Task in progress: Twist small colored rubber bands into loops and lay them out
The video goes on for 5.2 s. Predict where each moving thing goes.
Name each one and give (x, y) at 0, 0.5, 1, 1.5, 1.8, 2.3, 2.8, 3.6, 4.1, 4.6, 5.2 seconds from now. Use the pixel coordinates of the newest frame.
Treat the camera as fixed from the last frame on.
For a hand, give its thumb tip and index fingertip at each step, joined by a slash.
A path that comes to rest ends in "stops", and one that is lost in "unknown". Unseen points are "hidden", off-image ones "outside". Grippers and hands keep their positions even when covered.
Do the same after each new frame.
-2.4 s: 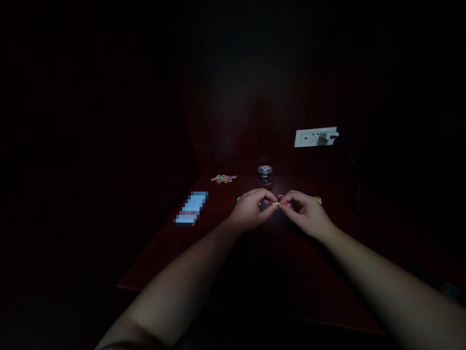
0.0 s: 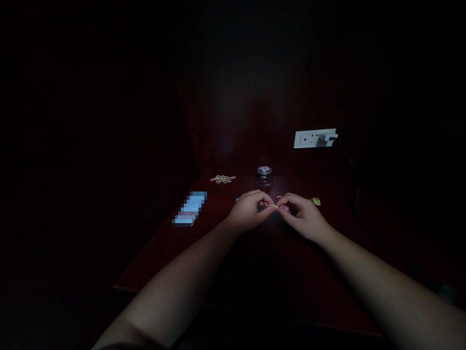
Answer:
right hand: (278, 209)/(276, 211) (278, 208)/(281, 210) (278, 209)/(283, 210) (279, 206)/(282, 209) (278, 206)/(281, 209) (278, 207)/(279, 208) (279, 205)/(280, 203) (275, 213)/(279, 217) (277, 212)/(281, 215) (275, 212)/(283, 215) (277, 215)/(287, 218)

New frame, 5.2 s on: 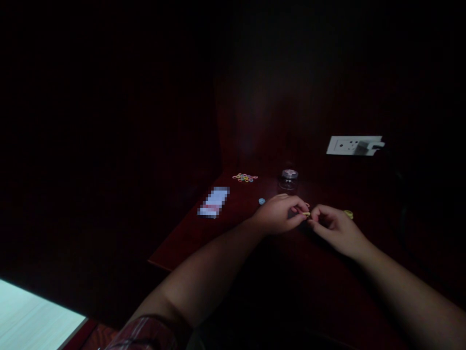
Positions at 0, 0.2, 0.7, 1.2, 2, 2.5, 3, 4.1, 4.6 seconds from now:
yellow rubber band: (307, 214) (307, 215) (307, 213) (308, 216) (311, 212) (334, 197) (350, 209) hidden (353, 213)
left hand: (306, 217)/(308, 213) (306, 216)/(308, 213) (307, 216)/(309, 211) (306, 221)/(310, 214) (308, 214)/(306, 211) (303, 210)/(303, 205) (301, 209)/(301, 206) (305, 216)/(307, 214) (303, 214)/(303, 213)
right hand: (306, 221)/(317, 226) (306, 219)/(313, 223) (308, 216)/(310, 219) (308, 218)/(314, 222) (307, 217)/(313, 213) (336, 196)/(338, 203) (350, 208)/(352, 212) (308, 214)/(311, 217) (306, 213)/(307, 217)

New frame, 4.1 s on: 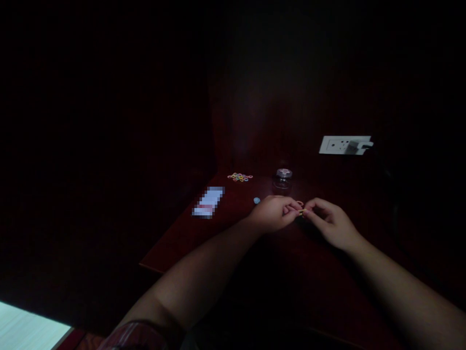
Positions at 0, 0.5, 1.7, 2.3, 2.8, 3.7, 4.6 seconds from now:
right hand: (303, 212)/(306, 215) (301, 211)/(301, 215) (303, 211)/(299, 212) (301, 215)/(293, 212) (303, 212)/(300, 211) (305, 210)/(302, 207) (305, 209)/(302, 211)

